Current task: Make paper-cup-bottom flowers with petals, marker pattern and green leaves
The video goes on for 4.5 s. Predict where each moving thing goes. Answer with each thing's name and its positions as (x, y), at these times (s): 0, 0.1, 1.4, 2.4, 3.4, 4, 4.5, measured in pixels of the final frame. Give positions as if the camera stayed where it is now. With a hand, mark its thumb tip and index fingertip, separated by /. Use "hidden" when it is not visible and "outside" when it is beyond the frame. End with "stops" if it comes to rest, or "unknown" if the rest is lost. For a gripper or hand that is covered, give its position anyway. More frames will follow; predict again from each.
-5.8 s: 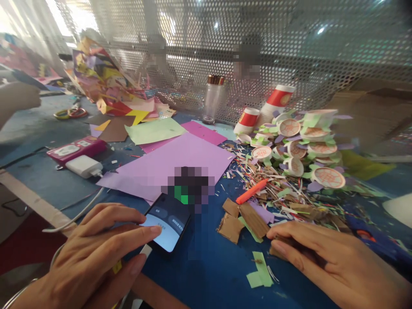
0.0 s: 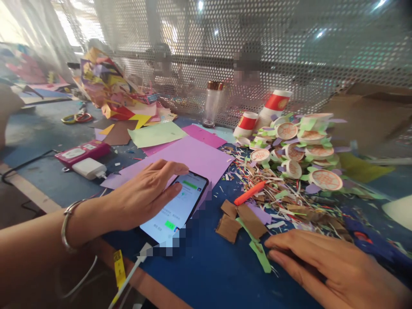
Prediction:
white charging cable: (131, 275) (131, 275) (131, 275) (131, 275) (131, 275) (131, 275) (124, 246)
left hand: (180, 185)/(187, 175) (180, 185)/(186, 175) (144, 204)/(154, 184) (140, 262)/(148, 232) (155, 231)/(160, 199) (169, 228)/(172, 187) (168, 244)/(164, 184)

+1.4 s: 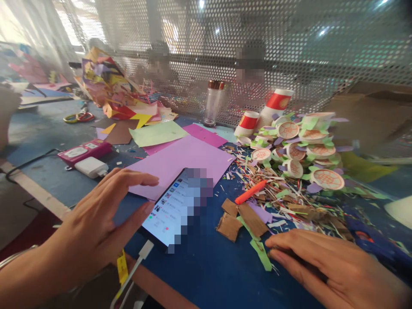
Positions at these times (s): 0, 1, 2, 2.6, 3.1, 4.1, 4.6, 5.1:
black smartphone: (174, 209) (174, 209) (175, 210) (176, 207) (176, 208) (209, 125) (218, 119) (220, 120)
white charging cable: (131, 273) (131, 273) (131, 273) (131, 273) (125, 244) (116, 198) hidden hidden
left hand: (146, 202)/(156, 182) (142, 259)/(150, 230) (157, 229)/(161, 198) (171, 226)/(173, 186) (170, 242)/(166, 183) (192, 142)/(211, 98) (207, 136)/(220, 100) (210, 133)/(218, 100)
right hand: (280, 255)/(266, 249) (280, 258)/(267, 250) (282, 256)/(267, 250) (283, 260)/(267, 253) (284, 255)/(267, 254) (288, 252)/(278, 263) (293, 241)/(281, 255) unknown

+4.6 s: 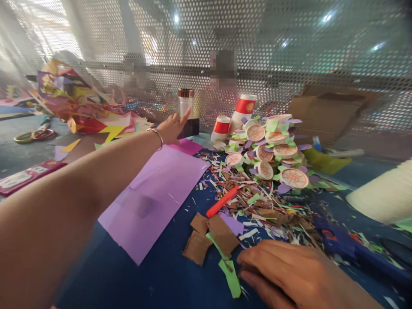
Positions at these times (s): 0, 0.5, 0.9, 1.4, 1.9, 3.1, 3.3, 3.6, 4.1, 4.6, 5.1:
red and white paper cup: (245, 106) (245, 106) (245, 106) (245, 106) (245, 106) (245, 106) (245, 106) (245, 106) (245, 106) (248, 102) (251, 84)
dark red-handled scissors: hidden hidden hidden hidden hidden (274, 248) (278, 242) (285, 245) (280, 246) (274, 245) (269, 247)
corrugated cardboard square: (196, 247) (196, 247) (196, 247) (196, 247) (196, 247) (224, 247) (210, 250) stops
brown cardboard rectangle: hidden hidden hidden (251, 261) (252, 291) (248, 277) stops
left hand: (181, 145)/(189, 108) (184, 142)/(188, 109) (184, 144)/(187, 104) (236, 242)/(256, 200) (203, 229)/(203, 217) (209, 257)/(199, 253) (213, 232)/(211, 229) (219, 150)/(222, 149) (250, 100)/(245, 88) (256, 97)/(249, 91) (258, 87)/(251, 72)

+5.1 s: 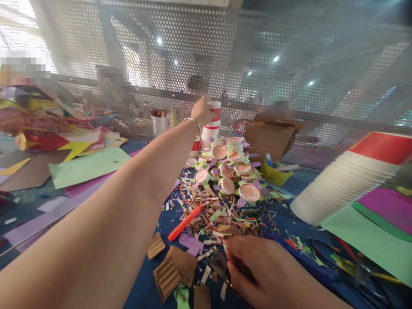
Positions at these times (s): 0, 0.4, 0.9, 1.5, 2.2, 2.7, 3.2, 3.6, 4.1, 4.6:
red and white paper cup: (212, 121) (214, 124) (208, 123) (182, 219) (209, 236) (210, 247) (222, 266) (199, 210) (209, 217) (222, 230)
red and white paper cup: (213, 112) (215, 109) (203, 103) (159, 199) (165, 215) (154, 220) (142, 226) stops
dark red-handled scissors: (223, 264) (225, 266) (229, 272) (247, 269) (243, 241) (243, 238) (258, 242) (272, 246) (218, 274) (269, 231)
left hand: (219, 115)/(213, 102) (220, 113)/(214, 100) (212, 102)/(204, 101) (168, 182)/(173, 188) (177, 194)/(181, 203) (175, 216)/(173, 199) (191, 302)/(207, 239) (189, 216)/(189, 221) (208, 247)/(192, 212) (224, 277)/(199, 224)
right hand: (234, 267)/(237, 276) (236, 270)/(238, 277) (230, 273)/(240, 288) (241, 244)/(249, 257) (219, 240)/(228, 231) (224, 248)/(236, 241) (225, 246)/(231, 238) (264, 218)/(246, 225) (219, 267)/(221, 290) (254, 234)/(257, 230)

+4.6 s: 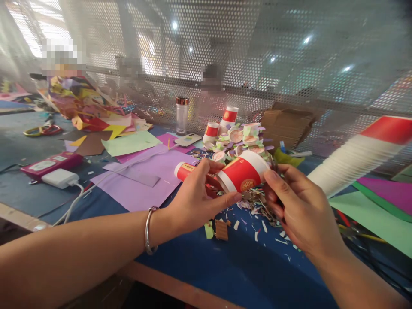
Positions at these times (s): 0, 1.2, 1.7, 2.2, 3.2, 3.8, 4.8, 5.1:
black smartphone: (188, 139) (182, 131) stops
red and white paper cup: (243, 173) (242, 176) (242, 176) (242, 176) (237, 176) (231, 164) (226, 169) (227, 171)
dark red-handled scissors: (275, 172) (275, 174) (276, 174) (276, 173) (273, 172) (236, 194) (242, 207) (240, 208)
left hand: (244, 195)/(225, 173) (178, 128)/(176, 126) (178, 132)/(176, 130) (177, 122)/(173, 118) (222, 178)/(233, 180) (226, 180)/(215, 165) (228, 191)/(210, 175) (224, 195)/(212, 176)
right hand: (265, 171)/(267, 176) (260, 173)/(262, 183) (259, 174)/(261, 182) (258, 174)/(261, 182) (262, 171)/(260, 178) (238, 190)/(239, 209) (231, 190)/(239, 215) (229, 191)/(237, 216)

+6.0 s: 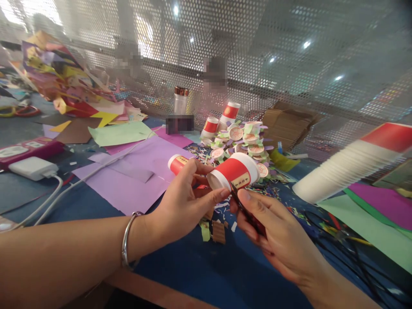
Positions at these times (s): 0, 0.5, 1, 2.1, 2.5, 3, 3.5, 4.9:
black smartphone: (180, 124) (180, 124) (180, 124) (180, 124) (180, 124) (180, 124) (180, 124) (184, 134)
red and white paper cup: (234, 174) (234, 174) (237, 172) (237, 171) (238, 174) (241, 175) (238, 174) (259, 164)
dark red-handled scissors: (243, 209) (238, 204) (239, 205) (235, 202) (235, 204) (238, 205) (234, 203) (251, 185)
left hand: (232, 189)/(215, 179) (234, 192)/(216, 182) (234, 191)/(219, 181) (230, 183)/(213, 178) (233, 193)/(216, 183) (231, 200)/(220, 180) (232, 192)/(214, 183) (180, 139)/(177, 135)
right hand: (239, 187)/(236, 214) (236, 188)/(237, 215) (237, 190)/(239, 218) (234, 190)/(238, 218) (234, 195)/(240, 223) (238, 194)/(241, 224) (235, 197)/(237, 223) (253, 183)/(252, 208)

